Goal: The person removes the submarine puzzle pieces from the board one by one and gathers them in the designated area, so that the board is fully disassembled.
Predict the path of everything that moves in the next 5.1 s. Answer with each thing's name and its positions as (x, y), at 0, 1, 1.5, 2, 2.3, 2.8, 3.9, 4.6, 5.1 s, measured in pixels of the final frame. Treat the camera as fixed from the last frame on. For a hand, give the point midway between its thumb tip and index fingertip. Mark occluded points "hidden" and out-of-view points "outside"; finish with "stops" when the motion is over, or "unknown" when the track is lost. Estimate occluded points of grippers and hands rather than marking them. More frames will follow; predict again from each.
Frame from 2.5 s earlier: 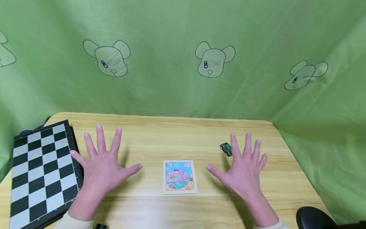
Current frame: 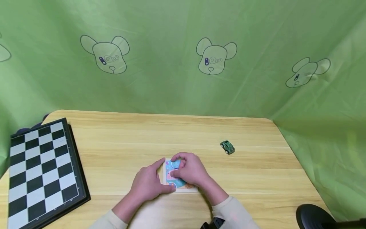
blue corner puzzle piece with pink and purple marks: (170, 165) (171, 164) (171, 164) (172, 165) (172, 165) (173, 164) (173, 164) (188, 165) (202, 164)
right hand: (180, 167) (180, 166) (180, 166) (180, 166) (181, 165) (182, 165) (183, 164) (198, 165) (213, 165)

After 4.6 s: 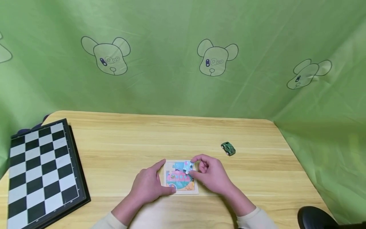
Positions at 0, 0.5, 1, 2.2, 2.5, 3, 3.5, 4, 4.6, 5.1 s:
blue corner puzzle piece with pink and purple marks: (188, 167) (203, 166) (204, 166) stops
right hand: (199, 167) (213, 167) (215, 165) (213, 166) (205, 167) (188, 168) (182, 170) stops

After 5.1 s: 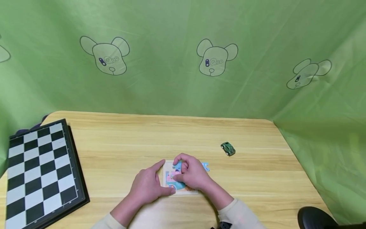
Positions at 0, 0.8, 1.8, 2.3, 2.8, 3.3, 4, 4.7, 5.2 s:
light blue edge puzzle piece: (178, 166) (180, 167) (179, 166) (179, 167) (179, 168) (179, 170) (184, 168) (211, 166) (217, 167)
right hand: (182, 170) (184, 170) (189, 168) (188, 168) (188, 169) (188, 170) (196, 169) (221, 167) (226, 168)

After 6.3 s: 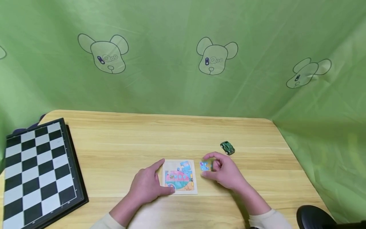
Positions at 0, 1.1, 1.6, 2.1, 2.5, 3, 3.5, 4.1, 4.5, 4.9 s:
blue corner puzzle piece with a pale pink patch: (185, 165) (185, 165) (186, 166) (197, 166) (206, 166) (221, 166) (229, 167) stops
right hand: (211, 166) (195, 167) (196, 166) (205, 167) (217, 167) (231, 168) (238, 168) (239, 168) (230, 169) (216, 169)

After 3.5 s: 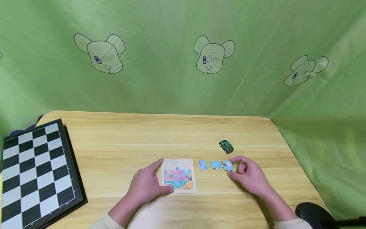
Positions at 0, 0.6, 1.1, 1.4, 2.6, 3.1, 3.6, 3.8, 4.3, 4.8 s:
right hand: (237, 167) (237, 167) (228, 167) (214, 168) (181, 173) stops

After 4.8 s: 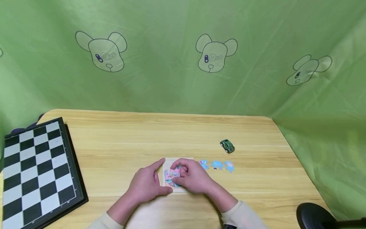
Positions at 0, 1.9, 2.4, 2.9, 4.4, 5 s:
pink and blue submarine-end puzzle piece: (170, 174) (205, 176) (205, 176) hidden hidden hidden
right hand: (181, 174) (216, 177) (205, 174) (189, 172) (186, 176) (192, 175)

